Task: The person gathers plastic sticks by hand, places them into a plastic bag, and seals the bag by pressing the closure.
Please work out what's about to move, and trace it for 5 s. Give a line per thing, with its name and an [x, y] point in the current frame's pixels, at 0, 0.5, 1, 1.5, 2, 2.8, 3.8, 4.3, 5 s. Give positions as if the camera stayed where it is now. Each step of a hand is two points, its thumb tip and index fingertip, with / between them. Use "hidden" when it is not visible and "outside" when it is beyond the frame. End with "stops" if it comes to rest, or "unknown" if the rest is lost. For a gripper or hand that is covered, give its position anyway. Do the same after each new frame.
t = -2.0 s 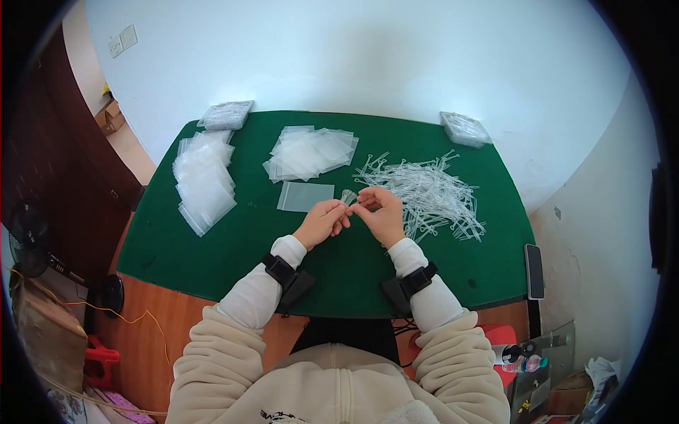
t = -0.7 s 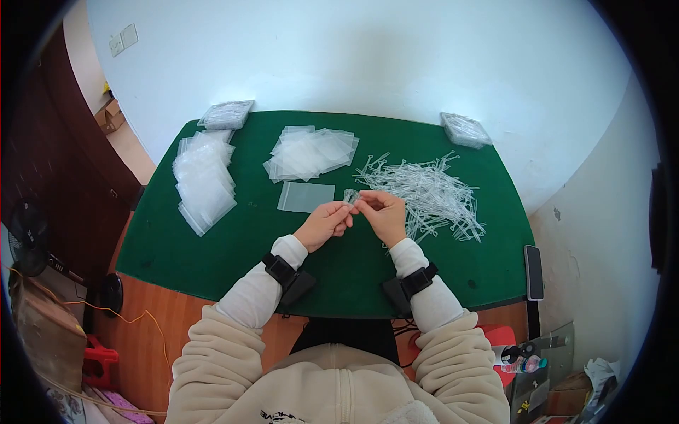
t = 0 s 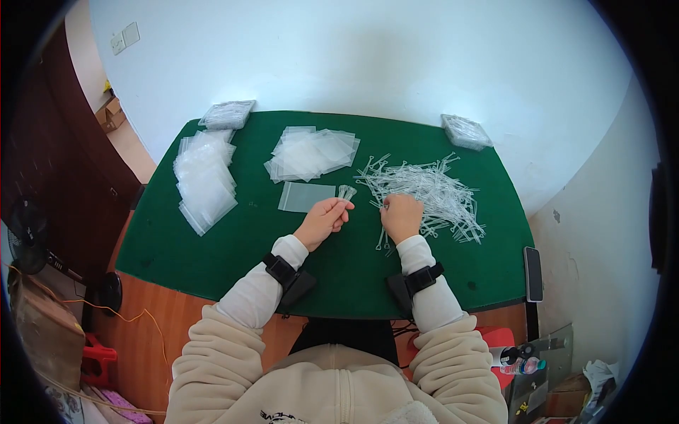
bundle of clear plastic sticks: [342, 201] [342, 201] [328, 190] [317, 190] [344, 206] [350, 208] [348, 214] stops
clear plastic stick with loop: [382, 206] [380, 204] [370, 194] [344, 220] [348, 210] hidden hidden hidden hidden
left hand: [344, 204]/[352, 209] [344, 204]/[352, 208] [332, 193]/[340, 197] [320, 186]/[328, 187] [344, 206]/[350, 212] [349, 211]/[359, 216] [351, 220]/[352, 221] [352, 220]/[351, 221] [354, 220]/[357, 219]
right hand: [383, 211]/[388, 206] [384, 208]/[386, 206] [372, 195]/[371, 196] [356, 217]/[354, 214] [355, 211]/[358, 202] [359, 208]/[362, 191] [353, 217]/[353, 210] [353, 217]/[354, 211] [375, 203]/[378, 199]

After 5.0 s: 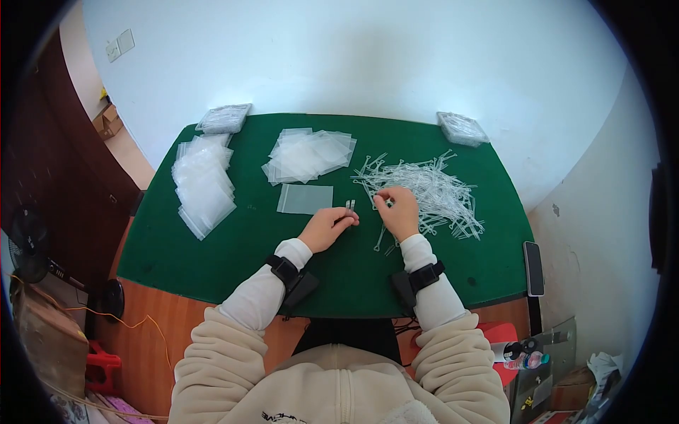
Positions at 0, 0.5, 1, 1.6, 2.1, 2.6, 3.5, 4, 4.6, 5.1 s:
bundle of clear plastic sticks: [349, 213] [336, 201] [322, 192] [336, 202] [347, 212] [348, 210] [339, 201] [332, 201] [335, 202] [344, 213]
clear plastic stick with loop: hidden [374, 198] [361, 190] [349, 210] hidden hidden hidden hidden hidden hidden
clear plastic stick with loop: [380, 236] [380, 236] [380, 236] hidden hidden hidden [378, 226] [378, 218] [368, 202] [354, 220]
left hand: [352, 219]/[355, 219] [339, 202]/[345, 208] [326, 193]/[334, 195] [338, 202]/[341, 212] [348, 212]/[354, 224] [351, 218]/[355, 218] [344, 207]/[350, 210] [335, 199]/[343, 202] [339, 202]/[345, 209] [347, 209]/[353, 219]
right hand: [372, 202]/[376, 198] [376, 204]/[382, 204] [377, 195]/[378, 196] [362, 205]/[357, 203] [366, 199]/[361, 195] [357, 209]/[355, 202] [385, 231]/[383, 224] [384, 217]/[385, 215] [369, 202]/[370, 182] [356, 213]/[355, 200]

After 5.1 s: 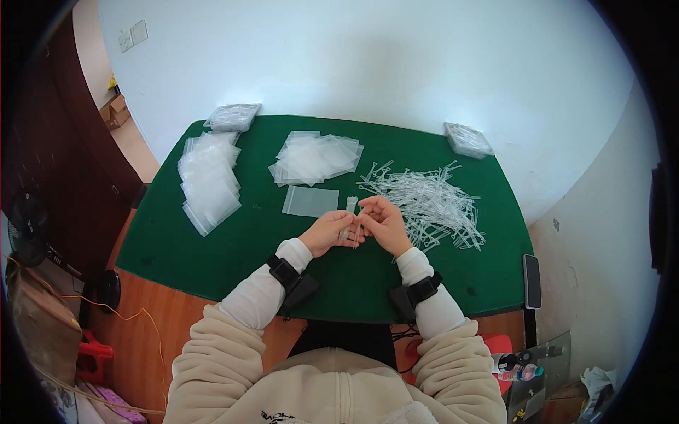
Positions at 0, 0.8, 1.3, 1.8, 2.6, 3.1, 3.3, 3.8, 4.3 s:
bundle of clear plastic sticks: [349, 217] [357, 216] [353, 219] [353, 219] [356, 218] [293, 183] [303, 187] [310, 191] [316, 194]
clear zip plastic bag: [311, 201] [311, 201] [311, 201] [311, 201] [311, 201] [312, 204] [346, 214] [344, 216] [350, 220]
left hand: [353, 214]/[358, 224] [360, 225]/[363, 225] [357, 228]/[356, 227] [357, 228]/[355, 229] [359, 226]/[360, 223] [286, 176]/[296, 174] [294, 178]/[302, 177] [304, 181]/[313, 180] [310, 184]/[317, 185]
right hand: [361, 218]/[361, 206] [361, 219]/[361, 210] [357, 224]/[358, 221] [358, 224]/[359, 221] [358, 223]/[359, 219] [318, 227]/[319, 204] [355, 241]/[359, 220] [337, 224]/[343, 198] [336, 234]/[340, 199]

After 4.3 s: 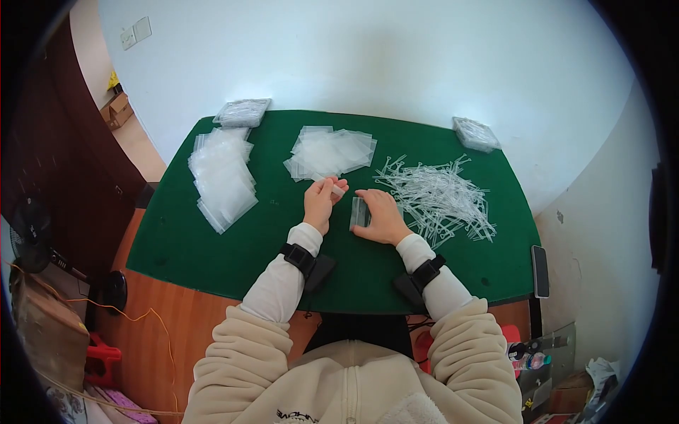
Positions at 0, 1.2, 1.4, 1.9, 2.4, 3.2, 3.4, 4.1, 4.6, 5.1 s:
bundle of clear plastic sticks: [335, 189] [348, 191] [350, 192] [370, 225] [369, 232] [372, 229] [371, 222] [374, 204] [360, 204] [357, 201]
clear zip plastic bag: [369, 214] [373, 210] [373, 221] [370, 247] [369, 250] [371, 235] [372, 227] [374, 213] [362, 204] [359, 201]
left hand: [329, 179]/[336, 179] [349, 187]/[357, 187] [355, 189]/[363, 191] [376, 225]/[378, 234] [376, 228]/[377, 235] [369, 231]/[364, 225] [369, 221]/[364, 216] [370, 202]/[366, 198] [351, 184]/[347, 181] [338, 178]/[341, 188]
right hand: [356, 228]/[359, 193] [363, 212]/[374, 185] [363, 212]/[374, 186] [373, 202]/[371, 204] [370, 207]/[373, 209] [373, 213]/[378, 214] [383, 209]/[388, 209] [413, 183]/[392, 189] [378, 204]/[379, 208] [384, 198]/[382, 203]

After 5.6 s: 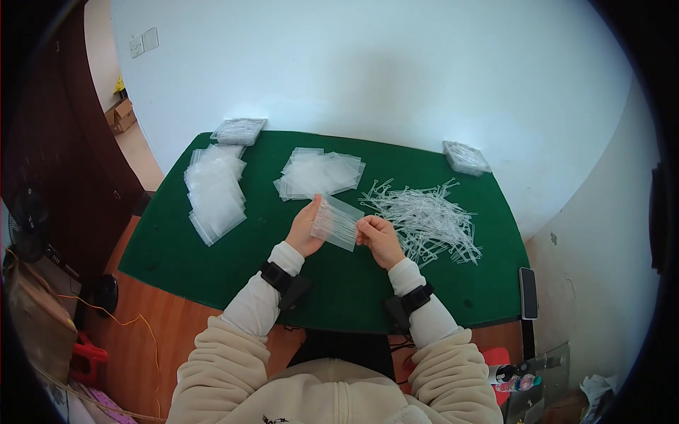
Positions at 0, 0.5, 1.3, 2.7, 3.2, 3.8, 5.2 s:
bundle of clear plastic sticks: [335, 224] [345, 228] [349, 228] [348, 250] [351, 246] [353, 244] [357, 251]
clear zip plastic bag: [337, 224] [347, 228] [350, 227] [349, 246] [352, 242] [353, 240] [357, 247]
left hand: [314, 197]/[328, 203] [329, 206]/[338, 207] [342, 222]/[350, 216] [349, 228]/[347, 231] [344, 227]/[342, 228] [339, 222]/[338, 225] [343, 227]/[342, 230]
right hand: [361, 222]/[357, 227] [369, 215]/[363, 228] [372, 212]/[367, 214] [361, 224]/[359, 224] [360, 226]/[360, 226] [367, 221]/[366, 222] [366, 221]/[364, 222]

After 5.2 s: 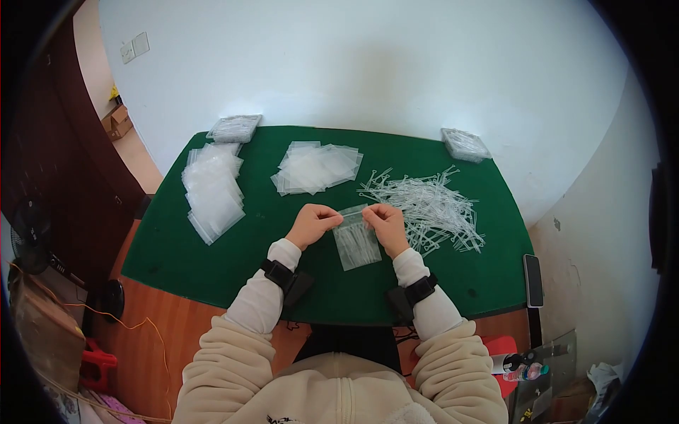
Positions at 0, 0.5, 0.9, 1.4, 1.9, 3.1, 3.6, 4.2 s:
bundle of clear plastic sticks: [356, 243] [357, 249] [352, 250] [346, 252] [354, 251] [352, 249] [356, 250] [348, 255]
clear zip plastic bag: [356, 238] [357, 246] [352, 247] [346, 249] [354, 248] [352, 246] [356, 248] [348, 253]
right hand: [364, 212]/[363, 213] [355, 227]/[355, 225] [359, 226]/[360, 225] [356, 226]/[357, 226] [360, 227]/[361, 227] [365, 223]/[368, 222] [366, 225]/[369, 224] [357, 230]/[359, 228]

